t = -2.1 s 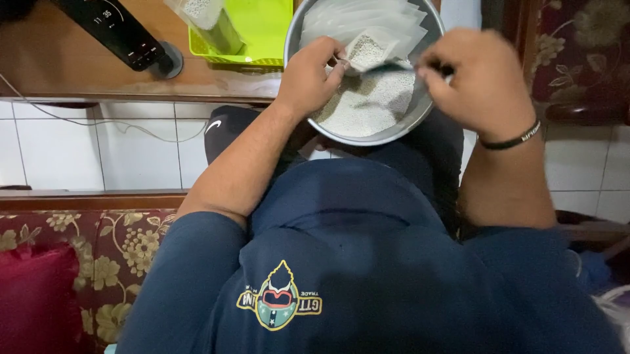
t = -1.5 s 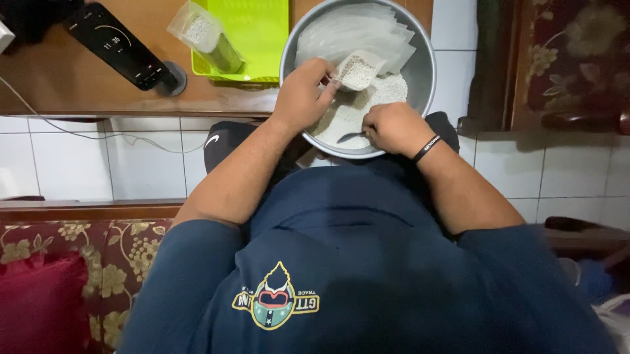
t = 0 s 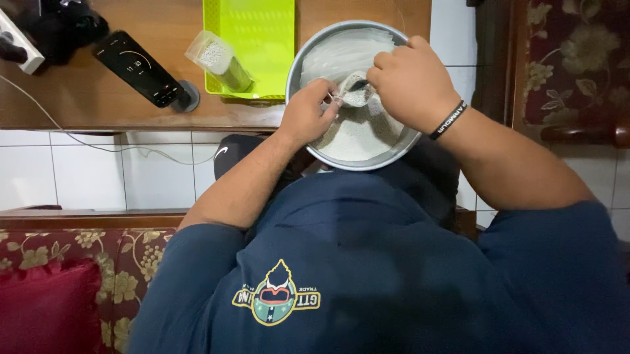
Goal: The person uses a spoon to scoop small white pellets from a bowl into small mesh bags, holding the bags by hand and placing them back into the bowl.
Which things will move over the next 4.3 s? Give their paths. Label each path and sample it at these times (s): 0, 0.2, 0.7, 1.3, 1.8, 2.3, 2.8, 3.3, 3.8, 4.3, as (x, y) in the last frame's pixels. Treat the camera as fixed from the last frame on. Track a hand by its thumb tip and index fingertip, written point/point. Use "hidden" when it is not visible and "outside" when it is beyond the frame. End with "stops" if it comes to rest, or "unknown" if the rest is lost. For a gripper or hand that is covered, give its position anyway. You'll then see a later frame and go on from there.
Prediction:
dark plastic spoon: (364, 83) (382, 84) (353, 128) (372, 148) (383, 83) (392, 131) (372, 149) (391, 85) (376, 136) (369, 146)
right hand: (389, 80)/(387, 89) (400, 82)/(394, 87) (361, 135)/(360, 135) (386, 141)/(381, 141) (411, 90)/(397, 86) (411, 136)/(402, 128) (385, 142)/(379, 143) (415, 95)/(402, 84) (392, 132)/(389, 131) (385, 138)/(380, 138)

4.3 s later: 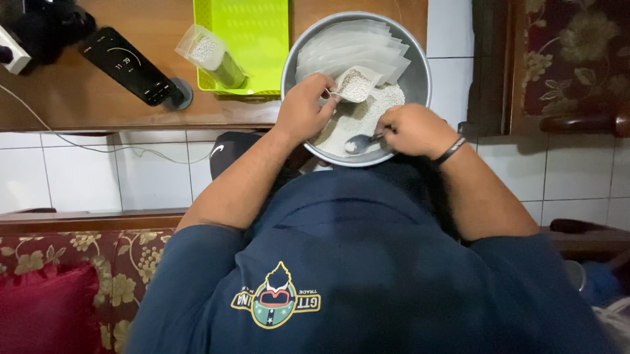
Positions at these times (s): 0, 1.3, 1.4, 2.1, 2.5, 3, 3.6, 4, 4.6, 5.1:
dark plastic spoon: (368, 141) (357, 145) (361, 141) (385, 78) (349, 135) (363, 142) (386, 86) (352, 133) (372, 124) (385, 103)
right hand: (384, 132)/(379, 133) (368, 139)/(366, 139) (375, 134)/(374, 133) (411, 91)/(403, 86) (360, 132)/(360, 131) (374, 134)/(372, 135) (415, 94)/(407, 86) (365, 129)/(365, 128) (393, 116)/(388, 119) (403, 109)/(396, 104)

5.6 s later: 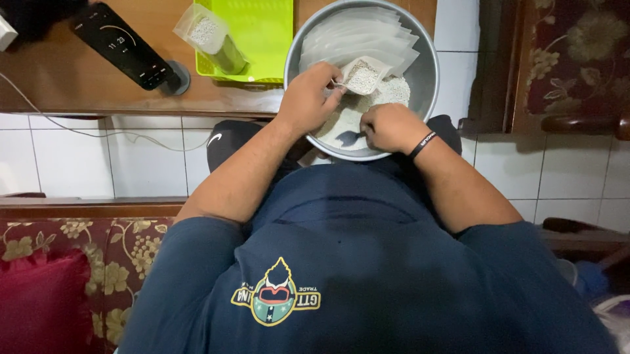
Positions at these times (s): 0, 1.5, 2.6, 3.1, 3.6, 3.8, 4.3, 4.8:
dark plastic spoon: (356, 136) (363, 137) (362, 129) (375, 127) (401, 80) (381, 113) (363, 127) (398, 86)
right hand: (367, 129)/(366, 132) (379, 128)/(372, 132) (378, 125)/(372, 127) (393, 118)/(386, 122) (424, 89)/(420, 81) (398, 110)/(398, 112) (378, 122)/(374, 125) (419, 90)/(414, 84)

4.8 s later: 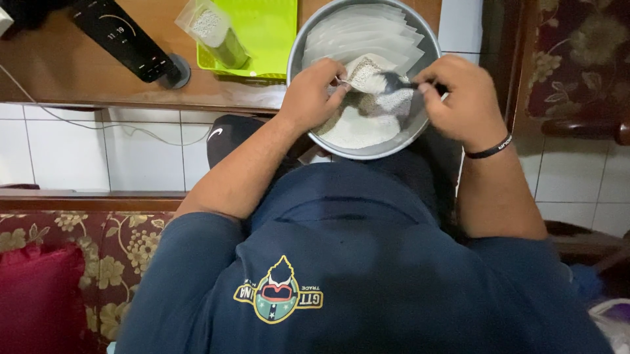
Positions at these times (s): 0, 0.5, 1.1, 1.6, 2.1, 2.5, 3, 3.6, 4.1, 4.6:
dark plastic spoon: (404, 85) (388, 106) (371, 130) (402, 67) (366, 126) (368, 134) (403, 75) (359, 122) (365, 130) (398, 68)
right hand: (424, 90)/(419, 83) (409, 104)/(403, 103) (386, 122)/(383, 124) (427, 81)/(422, 75) (383, 123)/(381, 122) (378, 125)/(377, 129) (430, 87)/(425, 83) (374, 119)/(375, 119) (381, 121)/(378, 124) (424, 80)/(417, 76)

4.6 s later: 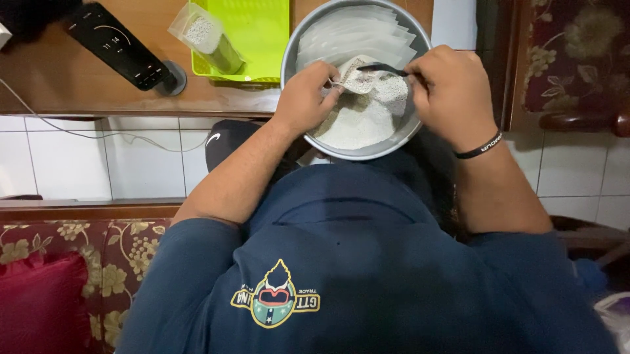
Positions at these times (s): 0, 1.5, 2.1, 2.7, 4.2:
dark plastic spoon: (389, 69) (365, 135) (391, 68) (363, 135) (362, 135)
right hand: (415, 80)/(408, 76) (380, 127)/(373, 128) (416, 80)/(409, 78) (375, 130)/(372, 131) (375, 126)/(376, 129)

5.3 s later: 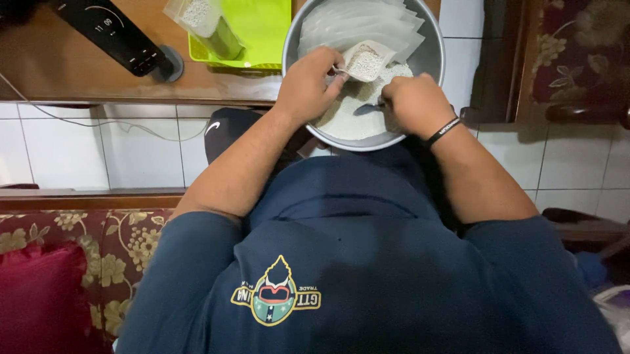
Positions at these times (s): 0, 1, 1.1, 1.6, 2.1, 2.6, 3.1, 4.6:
dark plastic spoon: (374, 107) (397, 48) (398, 51) (427, 60) (423, 64) (416, 66) (415, 66) (339, 45)
small translucent bag of white pellets: (365, 63) (365, 64) (364, 64) (365, 64) (365, 50) (365, 51) (367, 50) hidden
left hand: (343, 76)/(341, 66) (344, 76)/(340, 67) (343, 77)/(340, 67) (361, 85)/(354, 41) (371, 69)/(359, 26) (370, 65)/(363, 33) (374, 67)/(366, 33) (363, 71)/(366, 36)
right hand: (394, 108)/(387, 106) (425, 61)/(418, 54) (426, 64)/(420, 59) (446, 72)/(442, 69) (434, 79)/(433, 70) (430, 81)/(426, 74) (428, 79)/(422, 71) (349, 49)/(368, 52)

